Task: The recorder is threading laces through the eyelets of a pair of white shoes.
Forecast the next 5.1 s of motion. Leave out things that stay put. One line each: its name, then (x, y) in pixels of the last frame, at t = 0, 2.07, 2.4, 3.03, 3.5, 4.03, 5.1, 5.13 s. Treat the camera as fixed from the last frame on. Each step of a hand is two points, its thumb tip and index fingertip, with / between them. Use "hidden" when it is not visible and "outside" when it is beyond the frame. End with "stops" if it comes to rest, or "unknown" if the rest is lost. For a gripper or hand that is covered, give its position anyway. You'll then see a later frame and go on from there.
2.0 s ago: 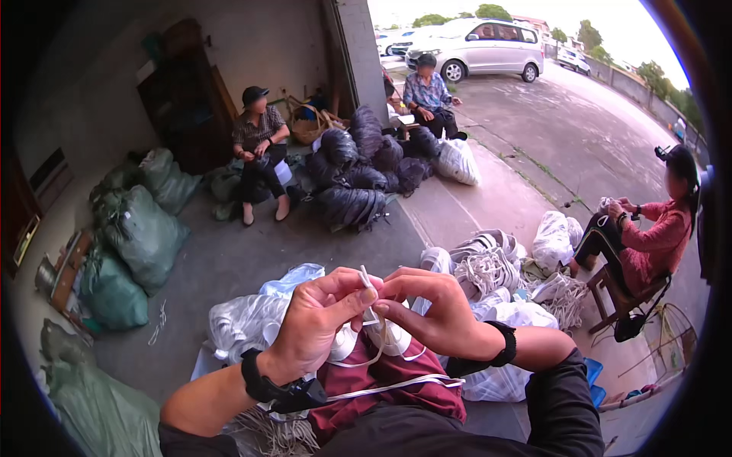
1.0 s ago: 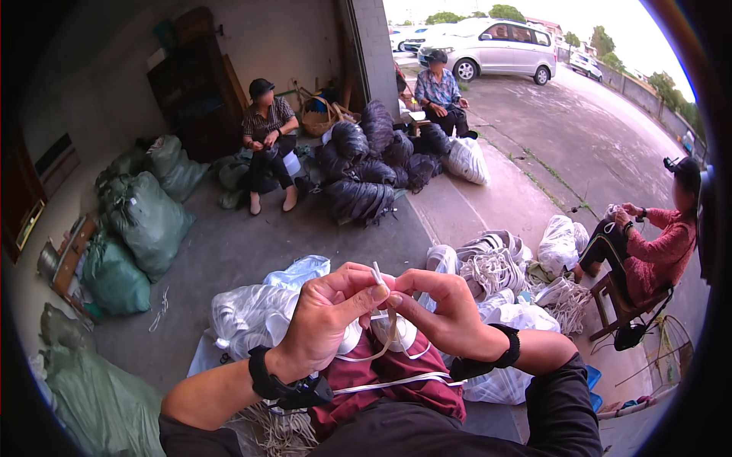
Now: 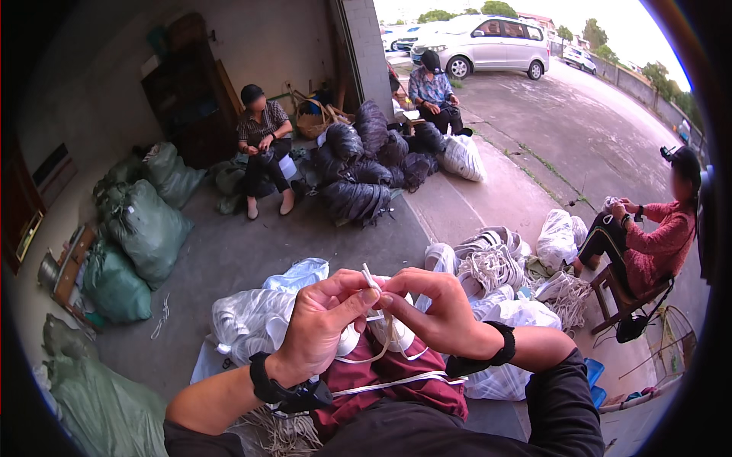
white shoelace: (387, 322) hidden hidden (230, 192) (237, 172) (202, 122) (176, 98) (175, 97)
white shoe: (347, 339) (319, 318) (321, 319) (328, 322) (335, 322) (338, 331) stops
right hand: (388, 301)/(384, 292) (325, 328)/(339, 293) (327, 328)/(339, 292) (338, 328)/(348, 294) (341, 329)/(354, 294) (339, 331)/(357, 301) (344, 336)/(362, 307) (345, 336)/(362, 307)

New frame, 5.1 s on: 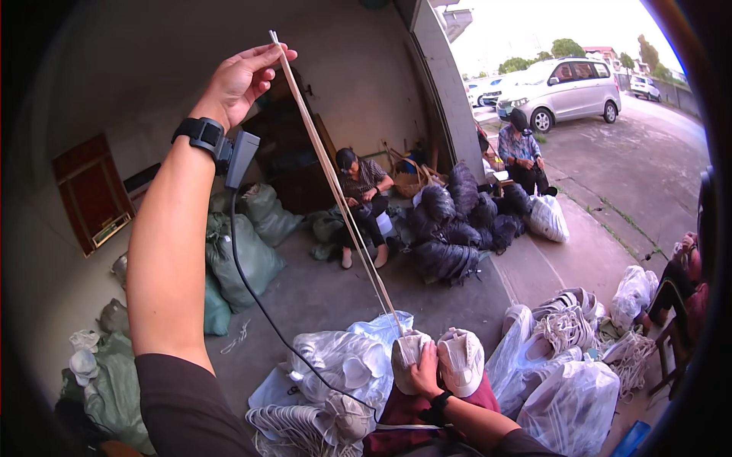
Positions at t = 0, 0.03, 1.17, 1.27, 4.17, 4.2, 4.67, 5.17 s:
white shoelace: (336, 189) (336, 188) (340, 191) (339, 194) hidden hidden hidden (369, 274)
right hand: (413, 360)/(431, 340) (413, 360)/(431, 340) (416, 363)/(434, 341) (415, 360)/(432, 339) (406, 351)/(421, 332) (406, 352)/(421, 332) (406, 352)/(420, 331) (425, 351)/(427, 330)

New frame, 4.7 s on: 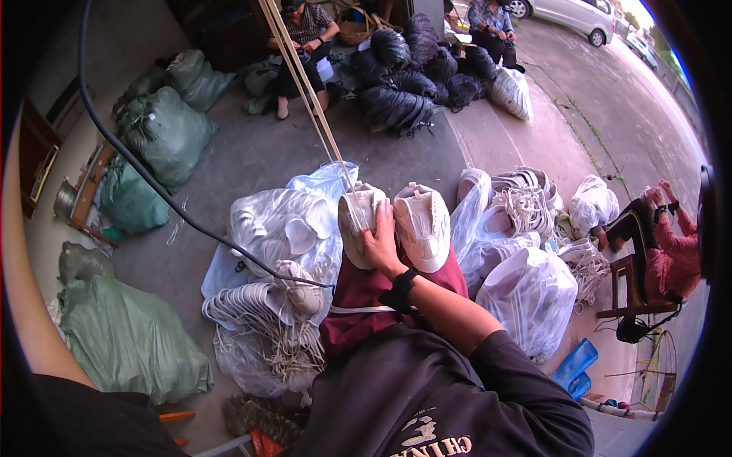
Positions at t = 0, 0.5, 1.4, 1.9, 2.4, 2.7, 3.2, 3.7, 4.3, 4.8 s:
white shoelace: hidden (315, 94) (342, 221) (331, 230) (312, 251) (317, 255) (345, 258) (410, 234) (475, 217) (469, 210)
right hand: (368, 228)/(387, 197) (398, 231)/(399, 198) (349, 213)/(347, 220) (329, 215)/(325, 217) (309, 234)/(311, 230) (315, 233)/(317, 231) (345, 236)/(345, 233) (417, 212)/(413, 213) (483, 200)/(474, 196) (472, 197)/(470, 186)

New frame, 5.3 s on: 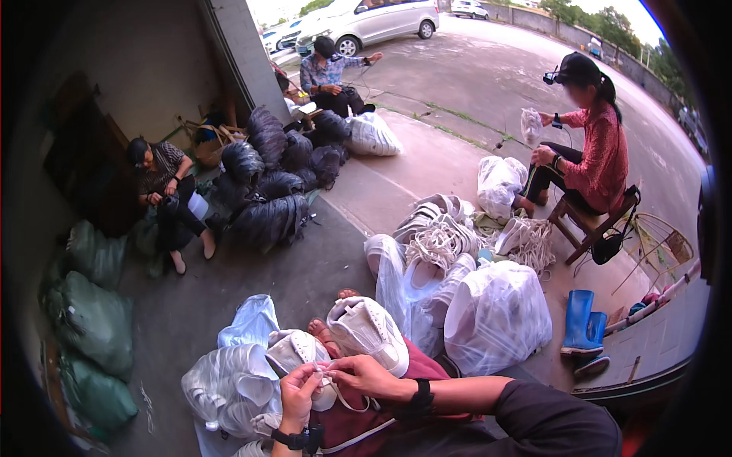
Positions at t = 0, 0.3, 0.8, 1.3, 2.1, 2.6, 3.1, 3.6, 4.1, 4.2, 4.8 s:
white shoelace: (340, 395) (315, 415) (302, 422) (287, 399) (338, 389) (379, 367) (412, 312) (397, 325) (358, 347) (361, 344) (417, 314)
left hand: (323, 371)/(328, 364) (298, 390)/(302, 384) (286, 397)/(289, 391) (244, 397)/(251, 389) (207, 402)/(210, 395) (305, 379)/(308, 371) (315, 369)/(319, 363) (299, 378)/(304, 376) (259, 376)/(267, 369) (263, 374)/(272, 369) (308, 380)/(310, 381)
right hand: (334, 373)/(330, 371) (304, 396)/(304, 390) (287, 405)/(287, 396) (296, 380)/(297, 385) (481, 247)/(456, 246) (557, 174)/(543, 165) (578, 146)/(572, 141) (567, 153)/(562, 151) (559, 150)/(555, 149) (558, 151)/(554, 149) (566, 151)/(562, 154)

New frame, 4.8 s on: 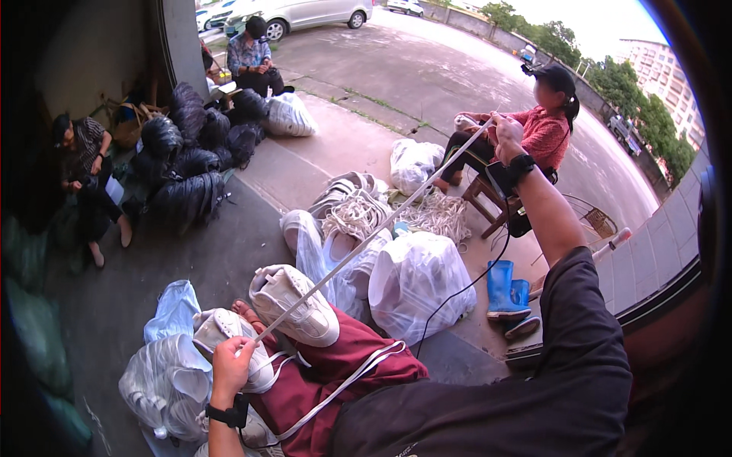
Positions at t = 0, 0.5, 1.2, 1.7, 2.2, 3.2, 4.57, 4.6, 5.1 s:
white shoelace: (364, 244) (365, 246) (275, 436) (298, 456) (303, 451) (279, 419) (284, 397) stops
white shoe: (231, 342) (231, 342) (231, 342) (231, 342) (231, 342) (232, 362) stops
left hand: (254, 341)/(256, 344) (259, 352)/(258, 354) outside/(290, 456) outside outside (210, 356)/(213, 354) (229, 337)/(228, 349) (229, 337)/(227, 349) (224, 342)/(227, 349)
right hand: (492, 107)/(488, 110) (494, 108)/(489, 106) (240, 324)/(243, 328) (223, 364)/(230, 361) (219, 368)/(226, 366) (225, 368)/(207, 331) (242, 354)/(224, 320) stops

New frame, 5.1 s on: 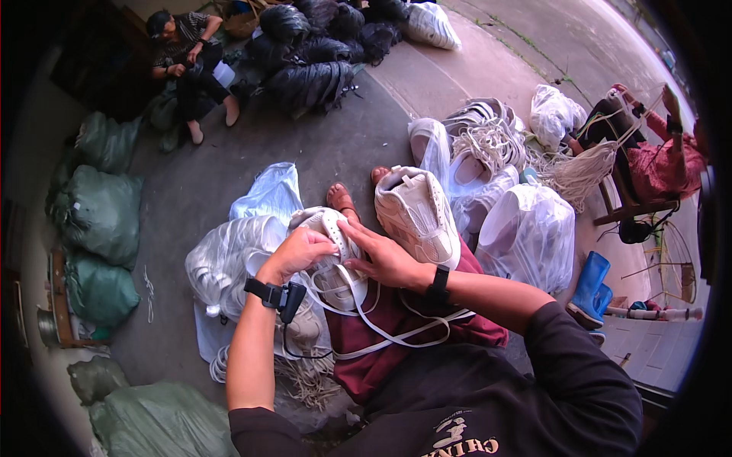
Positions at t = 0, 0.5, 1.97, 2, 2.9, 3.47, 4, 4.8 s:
white shoelace: (383, 334) (383, 336) (385, 341) (385, 340) (391, 342) (395, 347) stops
left hand: (339, 244)/(339, 254) (333, 255)/(341, 253) (333, 264)/(342, 257) (333, 265)/(342, 257) (349, 260)/(355, 248) (351, 263)/(357, 257) (351, 265)/(355, 259) (343, 264)/(344, 271)
right hand: (351, 261)/(343, 219) (338, 250)/(342, 207) (326, 246)/(333, 199) (326, 245)/(334, 198) (345, 243)/(336, 203) (361, 270)/(340, 205) (357, 273)/(338, 208) (346, 266)/(338, 207)

